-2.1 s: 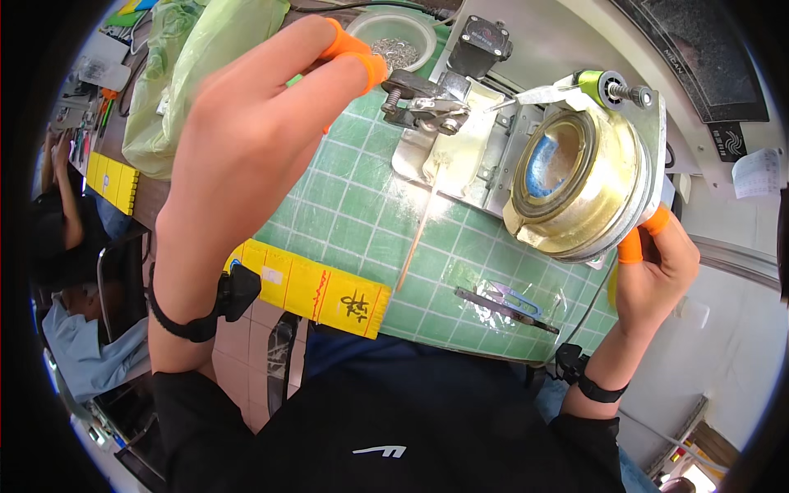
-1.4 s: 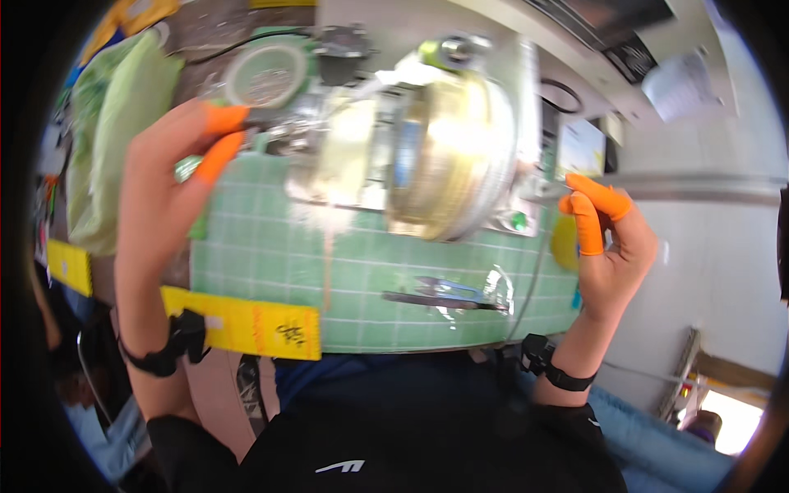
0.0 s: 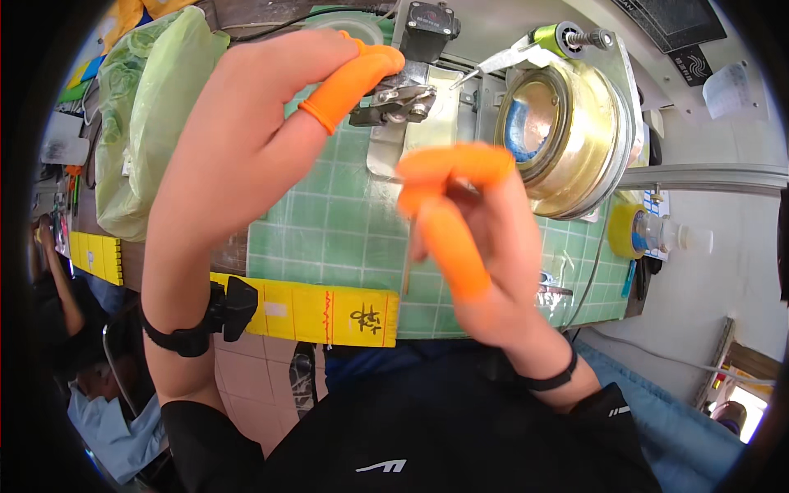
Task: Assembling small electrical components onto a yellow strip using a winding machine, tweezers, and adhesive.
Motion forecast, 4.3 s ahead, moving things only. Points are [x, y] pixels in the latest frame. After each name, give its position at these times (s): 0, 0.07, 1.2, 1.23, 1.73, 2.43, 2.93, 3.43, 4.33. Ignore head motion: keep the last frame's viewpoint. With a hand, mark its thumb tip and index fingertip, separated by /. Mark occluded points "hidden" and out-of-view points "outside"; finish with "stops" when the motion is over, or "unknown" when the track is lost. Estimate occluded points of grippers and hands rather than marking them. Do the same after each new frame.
thin wooden stick: [408, 261] [408, 261] [408, 261] [408, 261] [408, 261] [408, 261] [450, 159] [488, 208] hidden
left hand: [322, 91]/[371, 67] [321, 81]/[377, 59] [403, 149]/[419, 129] [400, 167]/[414, 146] [418, 58]/[427, 50] [406, 306]/[412, 292] [409, 271]/[416, 262] [411, 274]/[414, 264] [442, 270]/[434, 270]
right hand: [414, 238]/[412, 182] [412, 188]/[433, 136] [473, 100]/[460, 84] [476, 108]/[463, 90] [449, 76]/[441, 63] [438, 274]/[424, 256] [448, 230]/[440, 182] [488, 292]/[484, 245] [582, 227]/[597, 194]

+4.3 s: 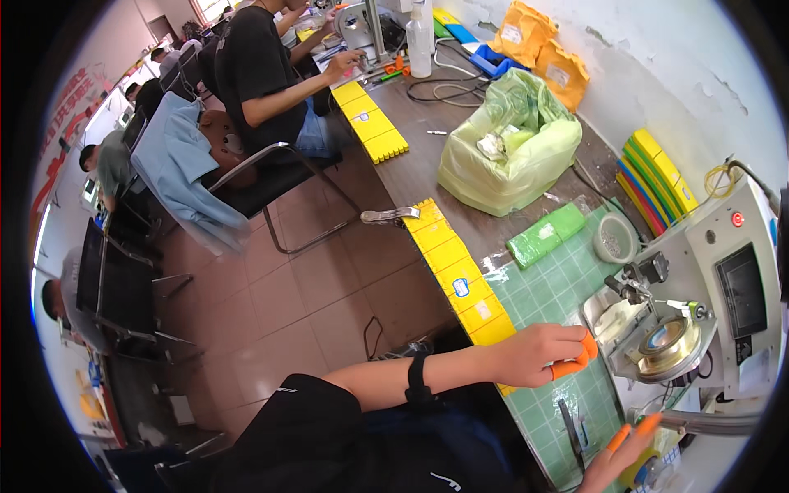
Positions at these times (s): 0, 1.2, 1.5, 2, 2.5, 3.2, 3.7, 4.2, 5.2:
left hand: [578, 369]/[579, 364] [637, 249]/[635, 248] [635, 252]/[633, 250] [585, 210]/[595, 207] [580, 195]/[594, 191] [570, 189]/[584, 182] [582, 188]/[594, 184] [579, 158]/[588, 149] [582, 162]/[593, 152]
right hand: [629, 425]/[648, 415] [640, 458]/[639, 448] [645, 466]/[631, 455] unknown

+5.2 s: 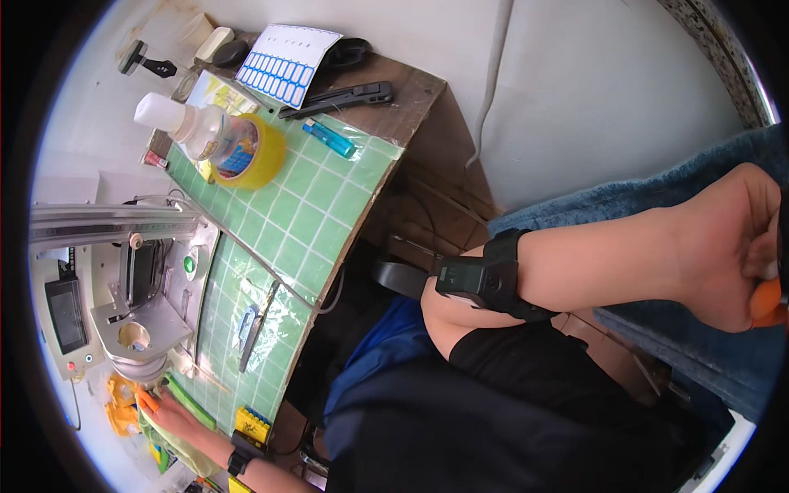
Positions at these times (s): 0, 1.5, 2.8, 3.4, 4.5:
blue thread snips: [248, 322] [248, 322] [249, 322] [242, 301] [165, 391]
left hand: [148, 396]/[138, 387] [163, 390]/[154, 384] [155, 383]/[151, 379] [151, 387]/[145, 386] [140, 385]/[139, 383]

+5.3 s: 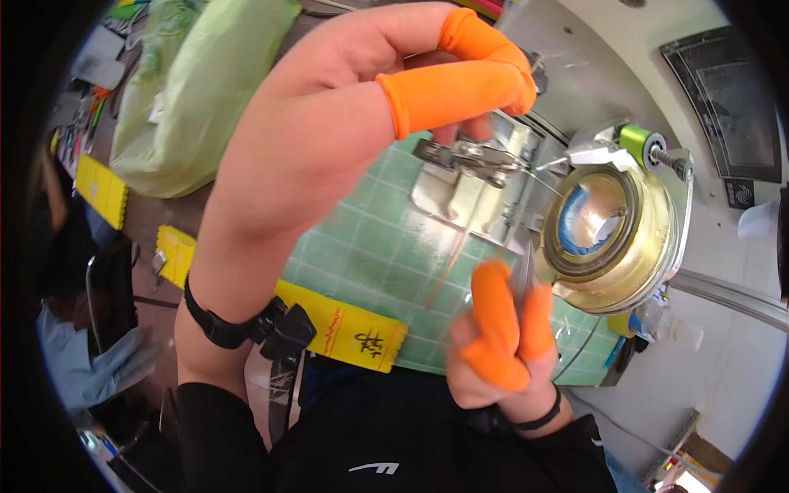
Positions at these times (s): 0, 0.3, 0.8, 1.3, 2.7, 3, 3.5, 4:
blue thread snips: [523, 277] [522, 359] [544, 314] [536, 327] stops
left hand: [467, 68]/[500, 68] [290, 76]/[307, 58] [256, 98]/[259, 82] [444, 182]/[494, 112] [489, 180]/[501, 150] [464, 235]/[474, 223] [484, 184]/[491, 168] [519, 227]/[520, 215]
right hand: [555, 282]/[484, 329] [548, 364]/[496, 368] [531, 320]/[539, 307] [438, 289]/[450, 222] [494, 194]/[508, 159] [465, 233]/[457, 210] [691, 360]/[697, 353] [747, 407]/[760, 368]

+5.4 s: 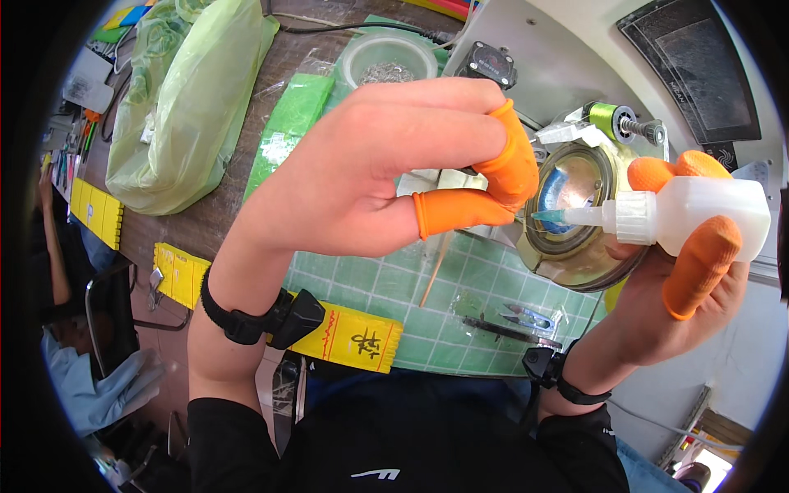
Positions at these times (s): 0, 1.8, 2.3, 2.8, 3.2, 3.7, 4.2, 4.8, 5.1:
long dark tweezers: [512, 333] [508, 336] [659, 411] [706, 327] [659, 290] [647, 291] [729, 347] [523, 333] [523, 333]
left hand: [492, 224]/[491, 192] [482, 200]/[490, 183] [497, 212]/[494, 194] [493, 210]/[491, 193] [493, 209]/[497, 189] [494, 209]/[498, 190] [490, 216]/[491, 197] [476, 203]/[480, 192] [541, 235]/[563, 234]
right hand: [723, 227]/[701, 165] [520, 350]/[527, 338] [656, 417]/[661, 392] [663, 293]/[697, 250] [592, 251]/[622, 214] [572, 263]/[608, 217] [698, 367]/[730, 321] [589, 293]/[616, 284] [660, 275]/[672, 275]

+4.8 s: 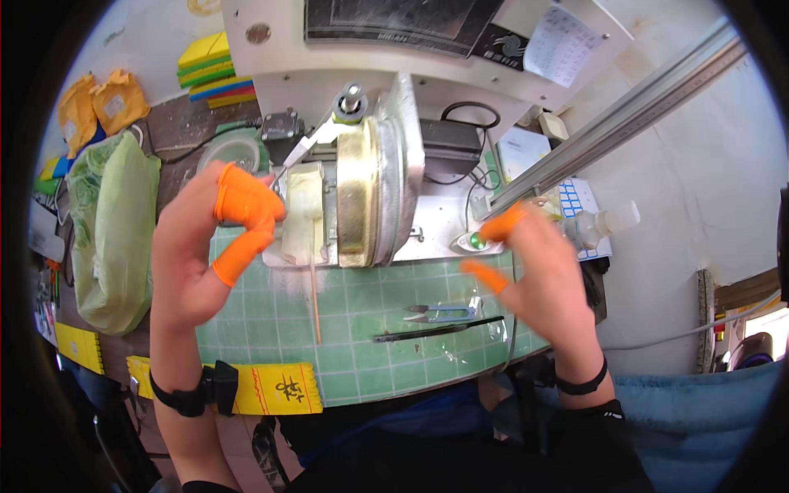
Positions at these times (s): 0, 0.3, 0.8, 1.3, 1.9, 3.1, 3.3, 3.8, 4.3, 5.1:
small curved metal component with fine wire: hidden hidden hidden hidden [451, 467] [437, 479] [435, 481] [436, 481] [475, 470] [480, 457]
left hand: [268, 242]/[258, 233] [318, 240]/[322, 230] unknown
right hand: [479, 267]/[496, 244] [564, 208]/[575, 200] [556, 261]/[580, 223] outside outside/[446, 457] [427, 480]/[425, 463] [430, 489]/[425, 469] [428, 489]/[428, 467] [490, 477]/[479, 463] [463, 481]/[472, 461]

